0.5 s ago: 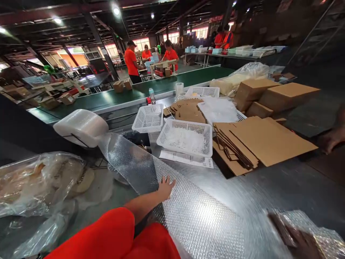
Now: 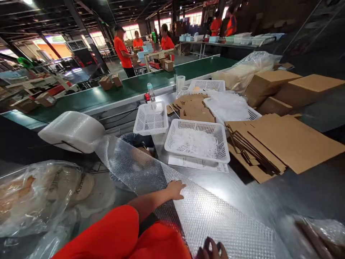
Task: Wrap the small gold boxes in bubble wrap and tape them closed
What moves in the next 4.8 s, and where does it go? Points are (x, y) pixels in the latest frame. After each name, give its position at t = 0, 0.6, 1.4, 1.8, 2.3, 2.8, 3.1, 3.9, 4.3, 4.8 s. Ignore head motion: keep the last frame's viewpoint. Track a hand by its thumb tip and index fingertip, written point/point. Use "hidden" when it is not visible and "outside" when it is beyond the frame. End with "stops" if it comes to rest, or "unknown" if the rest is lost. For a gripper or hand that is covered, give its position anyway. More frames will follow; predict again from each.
long white barcode label slip: (198, 164) (192, 166) (217, 243) (233, 247) (234, 248) (235, 250) (235, 251) (239, 250) (237, 246) (234, 235)
left hand: (182, 197)/(185, 185) (174, 167)/(177, 166) outside/(217, 257) (246, 224)/(262, 242) (245, 216)/outside (248, 205)/(279, 244) (247, 204)/(279, 250) (252, 236)/(274, 255) (247, 220)/(269, 251) (240, 207)/(263, 240)

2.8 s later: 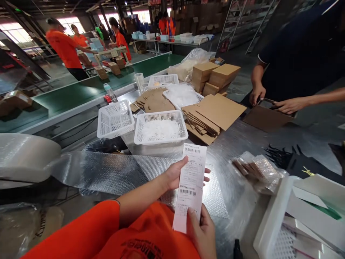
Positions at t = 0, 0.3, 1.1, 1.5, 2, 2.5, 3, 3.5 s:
long white barcode label slip: (190, 187) (190, 188) (193, 187) (192, 185) (190, 180) (191, 180) (192, 181) (196, 181)
left hand: (190, 154)/(207, 169) (189, 154)/(208, 172) (195, 172)/(208, 177) (193, 165)/(206, 177) (190, 160)/(203, 173) (190, 159)/(204, 173) (192, 160)/(206, 175) (194, 167)/(211, 186)

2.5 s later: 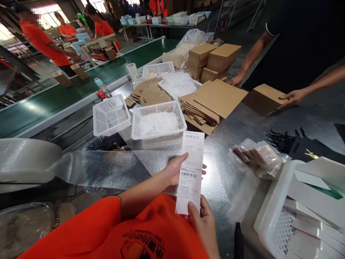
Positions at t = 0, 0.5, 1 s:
left hand: (189, 152)/(204, 165) (191, 153)/(206, 167) (193, 160)/(211, 178)

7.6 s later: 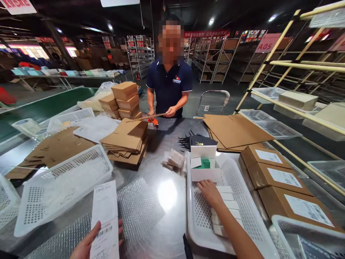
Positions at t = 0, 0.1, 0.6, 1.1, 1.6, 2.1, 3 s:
open white carton of small green boxes: (204, 165) (204, 165) (204, 165) (204, 165) (209, 168) (169, 181) (165, 181)
long white barcode label slip: (105, 224) (106, 225) (96, 233) (104, 233) (106, 231) (106, 235) (83, 243)
left hand: (112, 226)/(117, 224) (113, 224)/(118, 222) (104, 231)/(108, 228) (111, 229)/(115, 228) (115, 229)/(118, 228) (110, 221)/(119, 219) (86, 228)/(103, 226)
right hand: (204, 188)/(198, 187) (203, 187)/(198, 187) (211, 189)/(202, 185) (211, 175)/(213, 167) (219, 184)/(221, 189) (178, 194)/(176, 198) (165, 198)/(167, 191)

